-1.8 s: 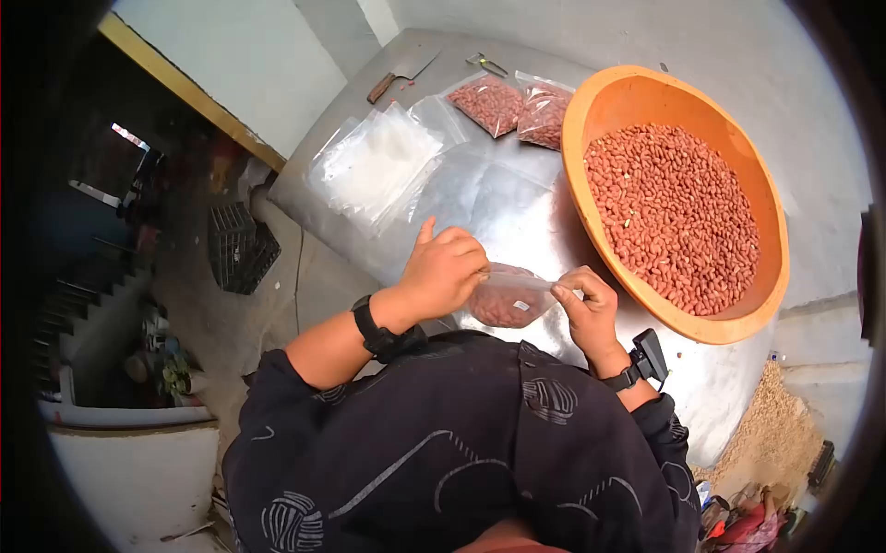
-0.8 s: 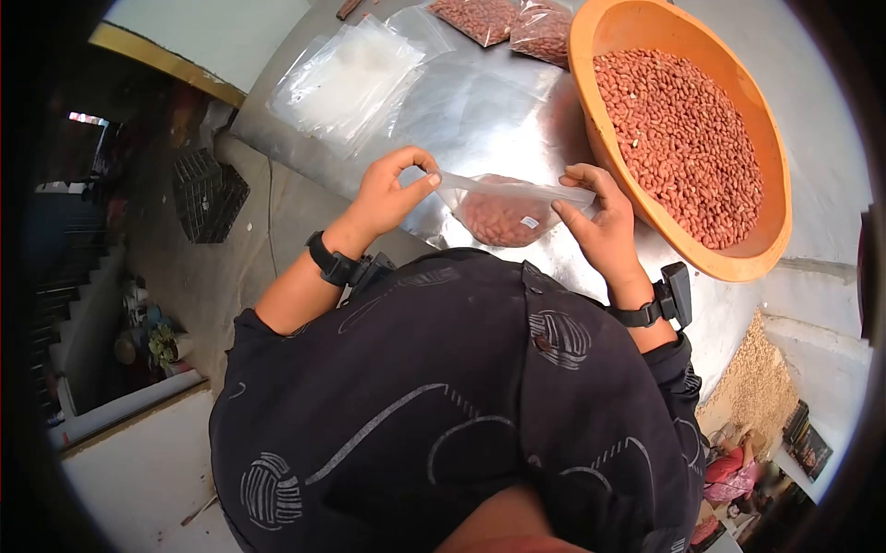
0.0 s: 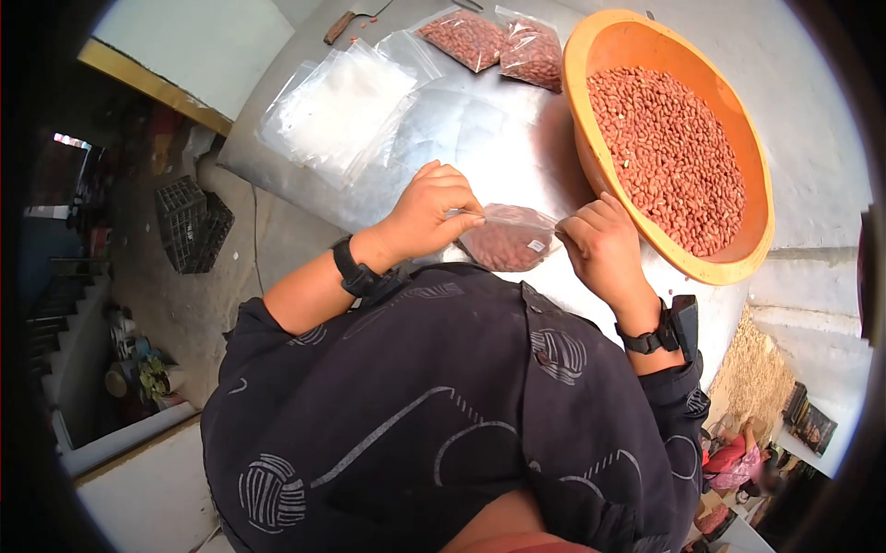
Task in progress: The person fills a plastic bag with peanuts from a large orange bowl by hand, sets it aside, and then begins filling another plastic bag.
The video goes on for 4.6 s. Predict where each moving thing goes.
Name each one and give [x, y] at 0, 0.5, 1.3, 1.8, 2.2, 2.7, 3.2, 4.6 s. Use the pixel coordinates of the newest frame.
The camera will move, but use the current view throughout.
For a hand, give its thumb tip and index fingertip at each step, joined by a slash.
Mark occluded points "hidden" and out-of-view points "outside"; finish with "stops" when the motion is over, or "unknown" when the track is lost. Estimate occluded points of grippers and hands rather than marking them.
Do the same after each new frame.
clear zip bag of peanuts with white label: [508, 238] [510, 236] [477, 195] [454, 126] [495, 21] [492, 39] stops
clear plastic zip bag: hidden hidden hidden hidden hidden hidden [336, 100] [503, 207]
left hand: [478, 220]/[472, 217] [464, 238]/[463, 187] [458, 224]/[464, 184] [434, 129]/[442, 107] [475, 16]/[457, 10] [376, 83]/[371, 73] [356, 131]/[345, 107] [490, 231]/[482, 228]
right hand: [568, 233]/[569, 233] [550, 276]/[555, 239] [502, 236]/[503, 212] [639, 200]/[652, 179] [618, 202]/[635, 182] [615, 202]/[631, 185] [615, 201]/[632, 188] [559, 244]/[543, 223]

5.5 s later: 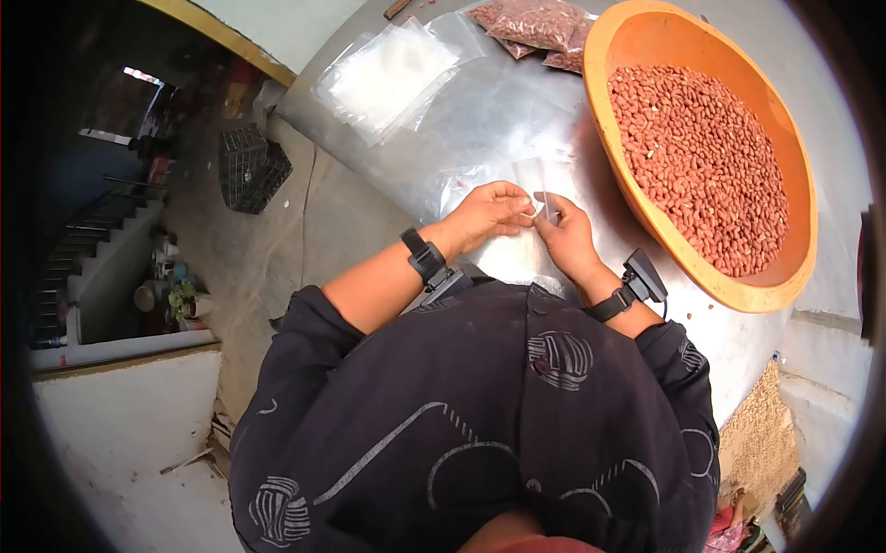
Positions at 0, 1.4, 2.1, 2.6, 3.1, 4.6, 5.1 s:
clear plastic zip bag: [505, 214] [537, 210] [486, 196] [469, 143] [517, 178] [428, 64] outside
left hand: [526, 200]/[527, 200] [515, 193]/[509, 193] [480, 165]/[484, 169] [446, 108]/[438, 113] [526, 149]/[520, 149] [411, 32]/[411, 37] unknown
right hand: [537, 219]/[537, 196] [566, 199]/[562, 206] [572, 252]/[579, 224] [662, 112]/[670, 88] [637, 169]/[635, 140] [679, 270]/[686, 249] [742, 145]/[733, 101]

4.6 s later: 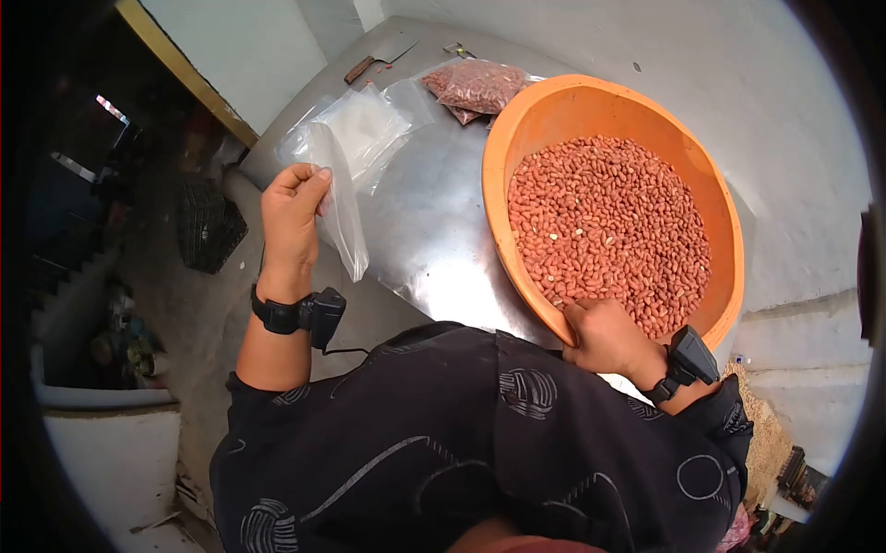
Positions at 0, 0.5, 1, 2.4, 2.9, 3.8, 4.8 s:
clear plastic zip bag: [339, 200] [536, 75] [589, 173] [576, 163] [571, 163] [577, 174] [569, 166]
left hand: [324, 171]/[325, 174] [537, 8]/outside [615, 153]/[608, 152] [589, 168]/[595, 147] [605, 191]/[610, 169] [588, 183]/[597, 159] [595, 181]/[601, 154]
right hand: [571, 347]/[578, 328] [606, 251]/[597, 213] [628, 193]/[631, 164] [617, 227]/[622, 206] [621, 164]/[625, 158] [654, 181]/[660, 172] [619, 161]/[611, 154]

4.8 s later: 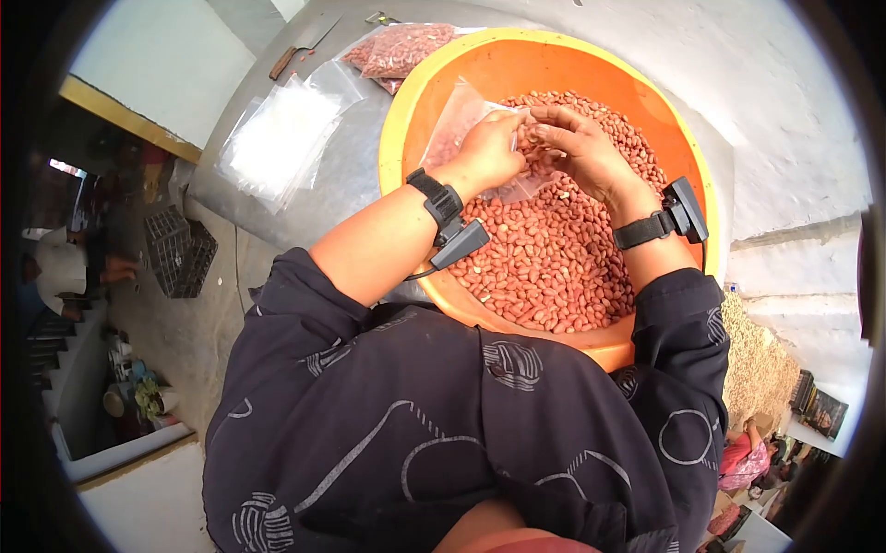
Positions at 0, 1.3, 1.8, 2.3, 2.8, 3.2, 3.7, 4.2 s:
clear plastic zip bag: [485, 142] [492, 144] [499, 145] [499, 140] [499, 141] [500, 142] [490, 141] [502, 142]
left hand: [519, 155]/[523, 119] [507, 144]/[516, 111] [501, 141]/[503, 110] [498, 141]/[501, 106] [502, 145]/[510, 106] [499, 143]/[507, 105] [504, 146]/[513, 110] [504, 149]/[509, 110]
right hand: [540, 130]/[530, 122] [542, 124]/[530, 124] [569, 187]/[577, 180] [528, 286]/[518, 272] [568, 131]/[565, 126] [549, 208]/[554, 186] [540, 175]/[536, 168] [547, 161]/[557, 170]

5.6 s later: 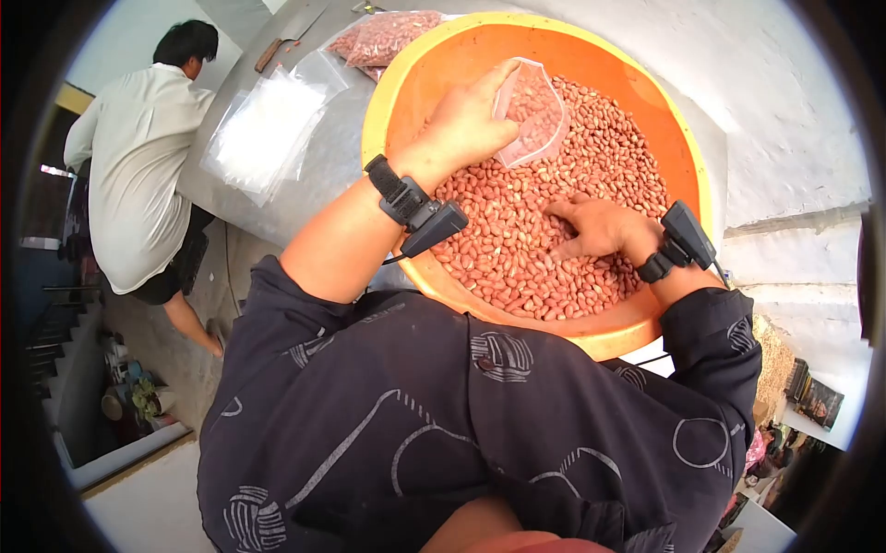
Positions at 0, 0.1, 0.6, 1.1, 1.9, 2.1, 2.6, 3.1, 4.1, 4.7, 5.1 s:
clear plastic zip bag: [525, 116] [527, 115] [529, 143] [531, 125] [504, 109] [517, 88] [533, 122] [532, 126] [529, 119] [508, 135] [506, 139]
left hand: [507, 121]/[514, 63] [507, 125]/[510, 62] [510, 142]/[539, 96] [499, 120]/[524, 84] [466, 53]/[486, 19] [491, 13]/outside [489, 104]/[518, 85] [494, 127]/[528, 80] [481, 128]/[518, 97] [462, 168]/[490, 126] [459, 196]/[490, 145]
right hand: [558, 255]/[551, 208] [551, 265]/[538, 229] [559, 132]/[555, 124] [555, 105]/[565, 88] [566, 83]/[573, 45] [582, 69]/[599, 28] [581, 144]/[583, 124] [547, 296]/[530, 265] [581, 101]/[571, 96] [523, 278]/[509, 247] [547, 233]/[549, 232]

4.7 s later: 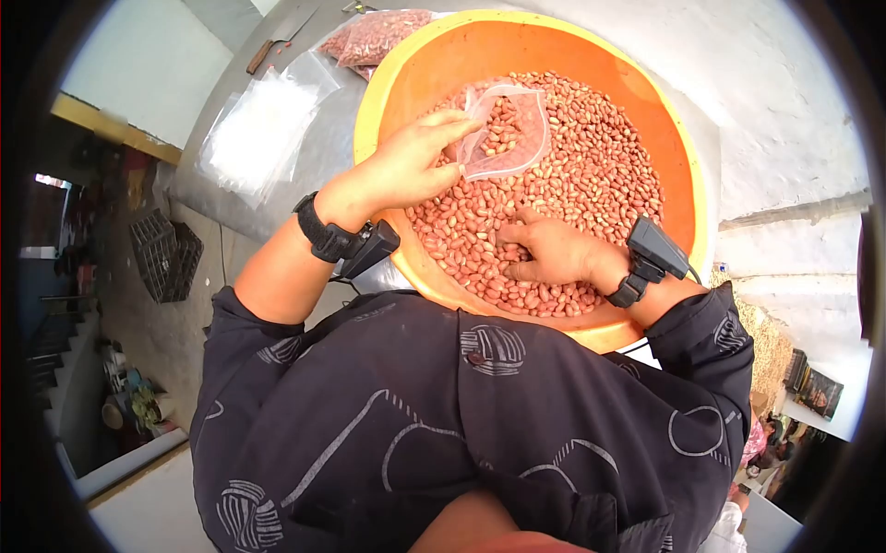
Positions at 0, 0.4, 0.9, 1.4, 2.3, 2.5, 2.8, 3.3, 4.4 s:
clear plastic zip bag: [500, 131] [498, 136] [499, 127] [501, 126] [502, 130] [503, 133] [503, 133] [509, 140] [481, 102]
left hand: [454, 166]/[481, 122] [452, 194]/[482, 141] [479, 197]/[501, 139] [484, 204]/[507, 151] [485, 203]/[504, 155] [481, 200]/[504, 155] [484, 202]/[506, 157] [481, 190]/[498, 149] [427, 69]/[447, 39]
right hand: [518, 275]/[504, 243] [541, 229]/[543, 228] [505, 154]/[508, 146] [517, 176]/[516, 170] [524, 194]/[507, 181] [539, 203]/[525, 194] [539, 190]/[528, 182] [558, 189]/[581, 189] [585, 82]/[561, 92]

